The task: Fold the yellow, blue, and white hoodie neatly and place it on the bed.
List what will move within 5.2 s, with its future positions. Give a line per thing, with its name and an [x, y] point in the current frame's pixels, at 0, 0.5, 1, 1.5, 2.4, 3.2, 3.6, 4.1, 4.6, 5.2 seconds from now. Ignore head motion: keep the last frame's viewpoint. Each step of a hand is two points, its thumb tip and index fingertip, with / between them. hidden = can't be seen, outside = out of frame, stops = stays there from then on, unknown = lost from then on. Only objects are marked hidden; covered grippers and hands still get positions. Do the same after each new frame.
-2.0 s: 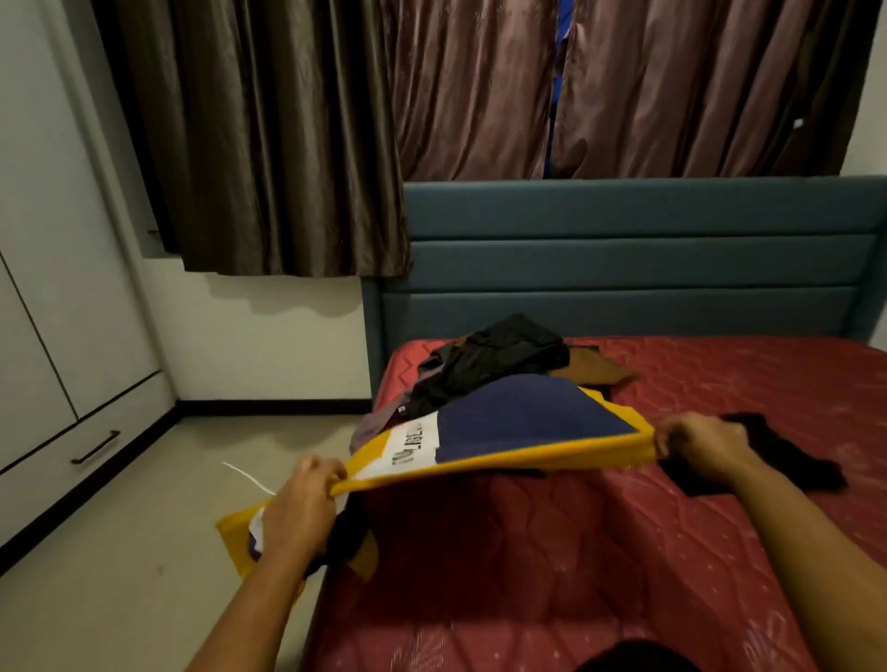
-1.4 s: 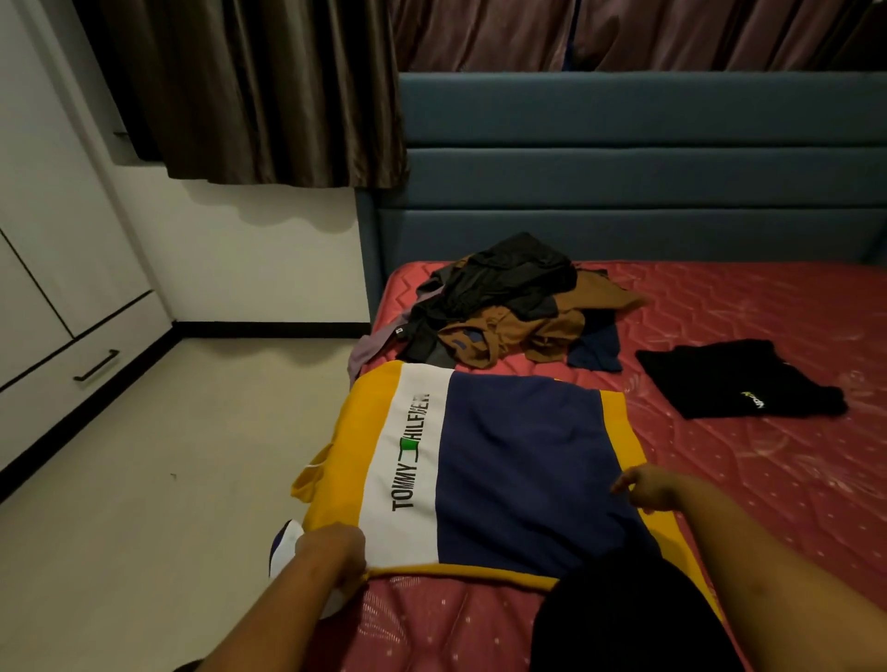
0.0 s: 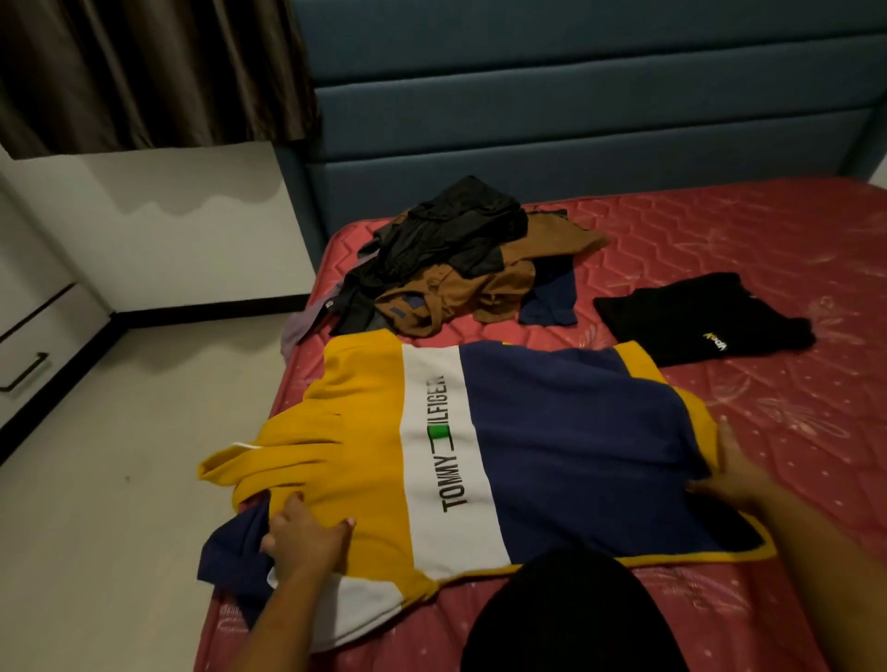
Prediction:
yellow, blue and white hoodie: [492, 457] [491, 462] [474, 447] [444, 453] [413, 496] [438, 421] [422, 423] [353, 359] [311, 424] [405, 398]
left hand: [348, 518]/[294, 498] [340, 533]/[286, 555] [266, 486]/[260, 475] [260, 433]/[251, 406] [211, 454]/[227, 442] [380, 500]/[398, 455] [337, 411]/[342, 406] [94, 309]/[114, 280] [19, 120]/outside [388, 335]/[352, 294]
right hand: [691, 496]/[723, 424] [619, 477]/[606, 439] [447, 527]/[431, 456] [325, 505]/[330, 468] [335, 407]/[317, 408] [403, 476]/[404, 466] [442, 430]/[436, 416] [590, 262]/[568, 245] [651, 201]/[611, 179] [482, 323]/[459, 277]

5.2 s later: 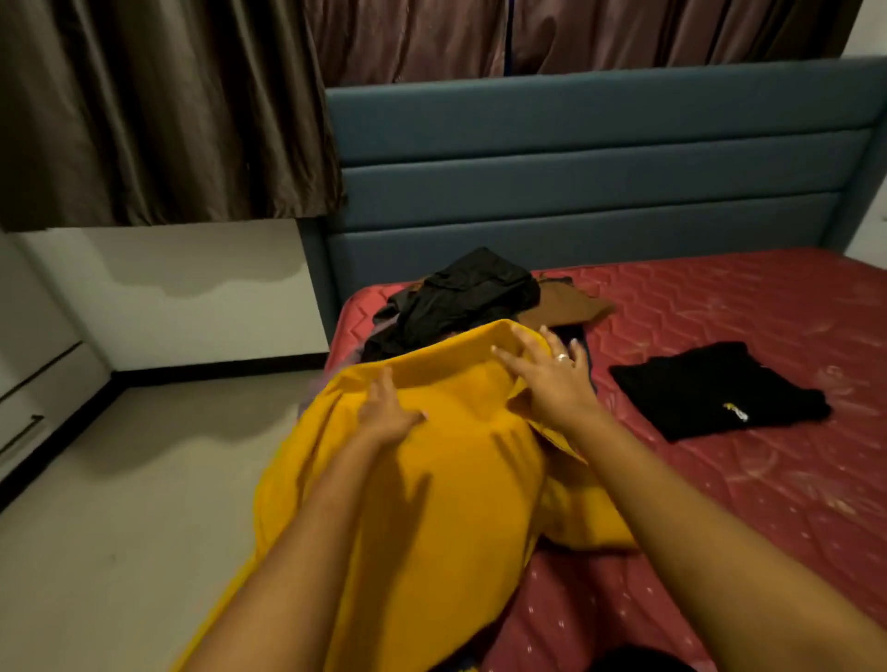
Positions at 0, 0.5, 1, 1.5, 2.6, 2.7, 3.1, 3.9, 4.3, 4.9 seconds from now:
yellow, blue and white hoodie: [443, 478] [430, 499] [474, 523] [486, 543] [457, 562] [455, 565] [450, 591] [474, 586] [470, 589] [440, 626]
left hand: [426, 412]/[388, 369] [467, 603]/[486, 552] [466, 619]/[491, 581] outside outside outside outside/[318, 654] [222, 596]/[207, 614] [208, 590]/[193, 611] outside
right hand: [519, 400]/[495, 354] [587, 538]/[595, 501] [725, 558]/[723, 516] outside/[447, 656] outside/[396, 656] outside outside outside/[334, 656] [251, 590]/[256, 582] [286, 628]/[284, 659]

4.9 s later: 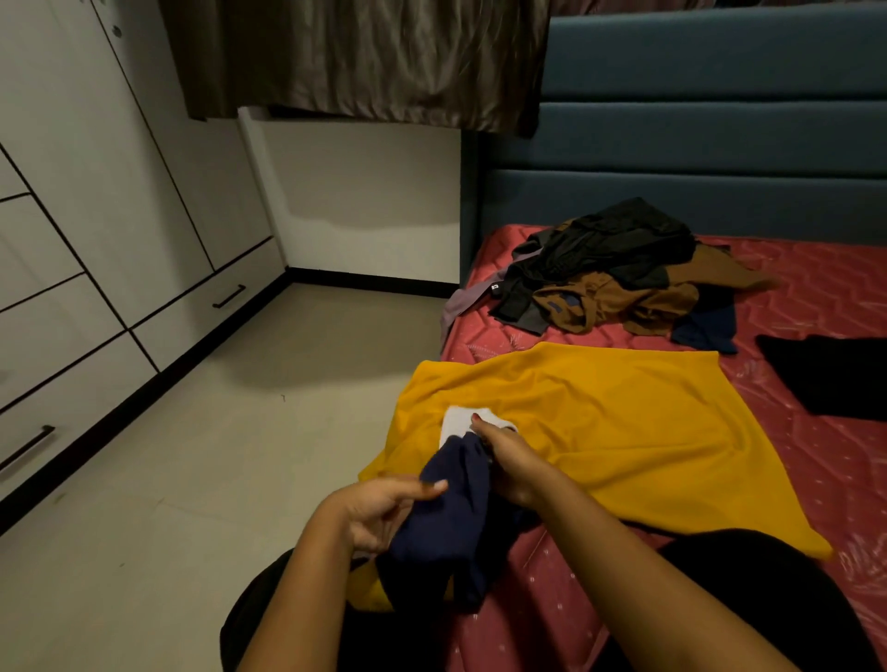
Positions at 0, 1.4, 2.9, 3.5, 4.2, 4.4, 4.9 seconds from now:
yellow, blue and white hoodie: [589, 436] [591, 433] [562, 409] [574, 429] [618, 444] [619, 445] [600, 442]
left hand: [442, 479]/[468, 485] [475, 483]/[474, 459] [624, 490]/[600, 426] [644, 492]/[656, 467] [445, 522]/[438, 477] [428, 495]/[431, 479] [423, 458]/[414, 448]
right hand: [463, 421]/[456, 443] [505, 476]/[480, 476] [740, 444]/[773, 437] [798, 474]/[788, 439] [508, 485]/[493, 466] [482, 504]/[457, 458] [447, 531]/[426, 470]

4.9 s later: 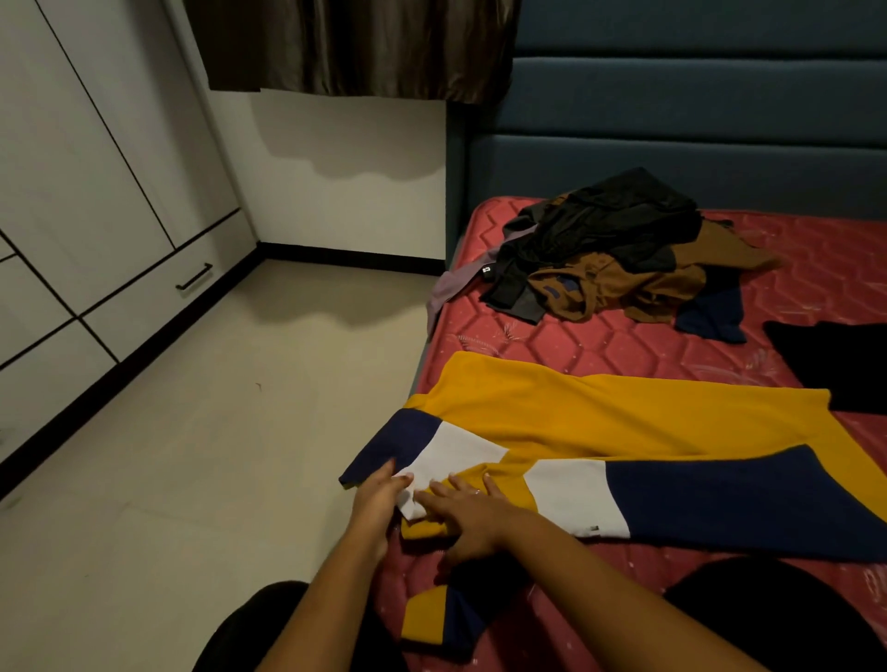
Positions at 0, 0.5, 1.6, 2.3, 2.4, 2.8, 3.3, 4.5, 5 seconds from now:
yellow, blue and white hoodie: [610, 454] [600, 445] [636, 450] [617, 452] [615, 451] [611, 453] [617, 458] stops
left hand: [411, 474]/[401, 460] [415, 411]/[396, 388] [557, 593]/[577, 546] [542, 513]/[550, 474] [554, 503]/[564, 464] [531, 577]/[549, 512] [515, 577]/[545, 499] [546, 450]/[544, 427] [420, 491]/[378, 476]
right hand: [440, 559]/[415, 487] [469, 440]/[457, 421] [585, 432]/[579, 443] [634, 475]/[657, 445] [669, 475]/[672, 443] [803, 499]/[772, 450] [852, 510]/[852, 470] [728, 478]/[729, 441] [496, 504]/[475, 472]

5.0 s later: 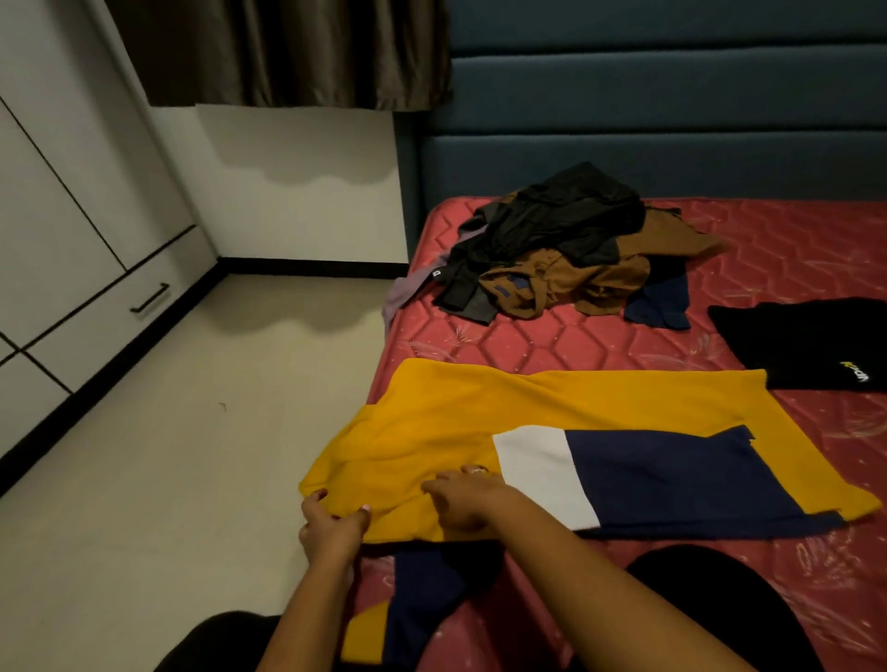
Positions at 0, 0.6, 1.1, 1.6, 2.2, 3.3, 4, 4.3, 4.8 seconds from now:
yellow, blue and white hoodie: [561, 450] [551, 452] [541, 466] [534, 458] [541, 455] [538, 448] [537, 448] [540, 439] [547, 440]
left hand: [365, 506]/[323, 494] [429, 375]/[402, 365] [443, 429]/[447, 434] [437, 401]/[407, 414] [430, 383]/[413, 335] [475, 420]/[468, 386] [572, 409]/[569, 379] [580, 412]/[573, 381] [574, 373]/[566, 360]
right hand: [442, 513]/[423, 481] [482, 365]/[483, 362] [448, 420]/[460, 419] [441, 385]/[445, 396] [488, 326]/[482, 352] [491, 363]/[482, 329] [713, 389]/[728, 378] [780, 374]/[782, 361] [733, 378]/[720, 365]

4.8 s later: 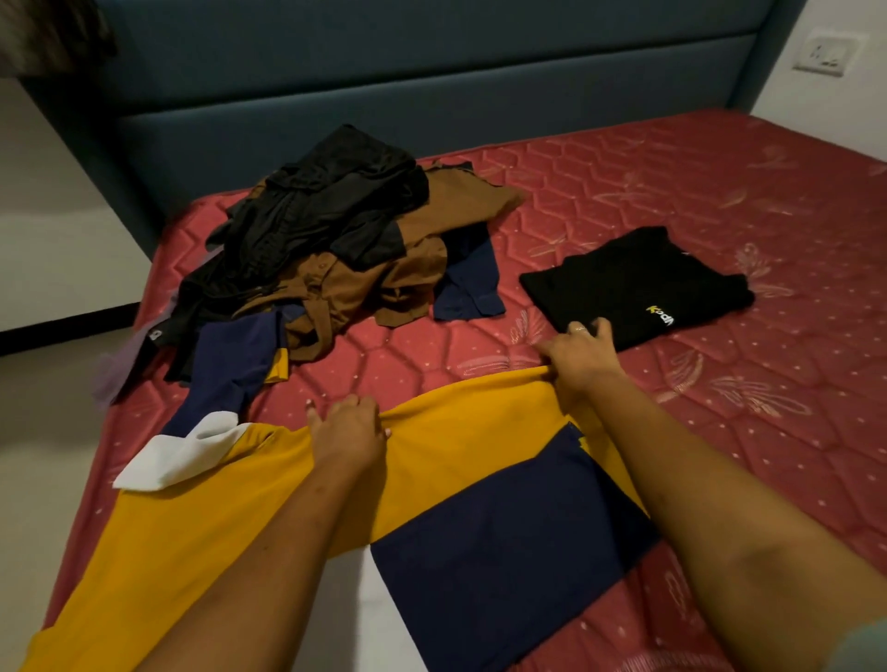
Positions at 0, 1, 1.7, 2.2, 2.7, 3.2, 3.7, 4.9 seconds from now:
yellow, blue and white hoodie: [374, 533] [380, 579] [372, 585] [375, 589] [348, 640] outside outside [364, 597]
left hand: [387, 424]/[375, 407] [468, 555]/[474, 502] [254, 552]/[225, 517] [103, 596]/[126, 582] outside outside outside/[53, 614] [356, 631]/[373, 547]
right hand: [561, 367]/[545, 351] [517, 450]/[510, 407] [341, 449]/[351, 437] [181, 521]/[175, 478] [197, 668]/[165, 671] outside [184, 592]/[182, 492] [555, 426]/[553, 429]

